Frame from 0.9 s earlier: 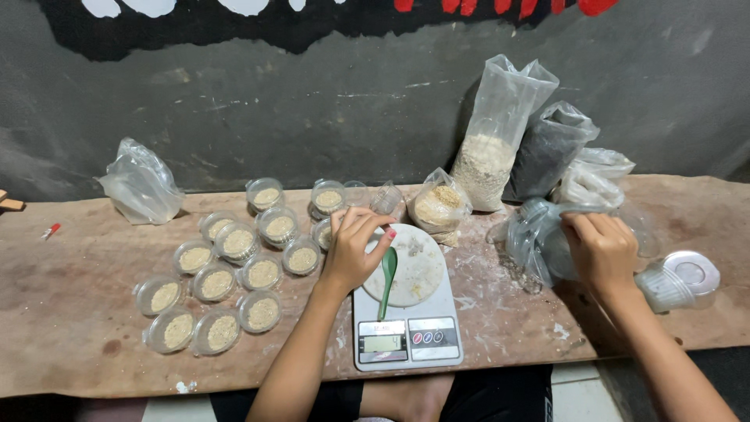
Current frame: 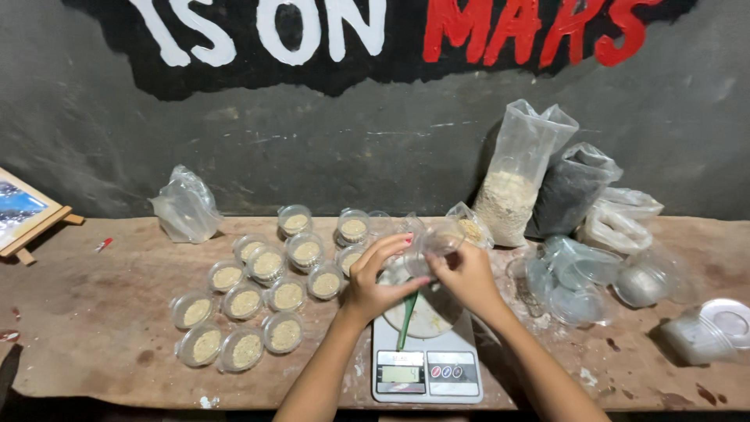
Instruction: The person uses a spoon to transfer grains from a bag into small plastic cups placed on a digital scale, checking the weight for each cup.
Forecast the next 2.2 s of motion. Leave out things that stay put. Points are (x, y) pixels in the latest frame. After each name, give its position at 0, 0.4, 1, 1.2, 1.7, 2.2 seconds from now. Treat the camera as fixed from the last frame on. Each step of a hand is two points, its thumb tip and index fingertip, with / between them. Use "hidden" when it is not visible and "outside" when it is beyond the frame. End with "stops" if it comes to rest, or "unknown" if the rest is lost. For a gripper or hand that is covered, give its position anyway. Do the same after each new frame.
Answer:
green plastic spoon: (408, 313) (408, 313) (474, 232) (516, 228) (513, 230) (485, 227)
empty clear plastic cup with lid: (434, 249) (400, 239) (385, 237) (392, 239) (402, 242) (409, 244)
left hand: (428, 277)/(410, 244) (415, 259)/(384, 220) (403, 252)/(360, 221) (412, 259)/(372, 230) (414, 265)/(379, 234) (418, 266)/(380, 218)
right hand: (421, 255)/(432, 256) (425, 260)/(418, 254) (485, 242)/(485, 231) (493, 224)/(526, 226) (515, 224)/(502, 216) (490, 222)/(483, 221)

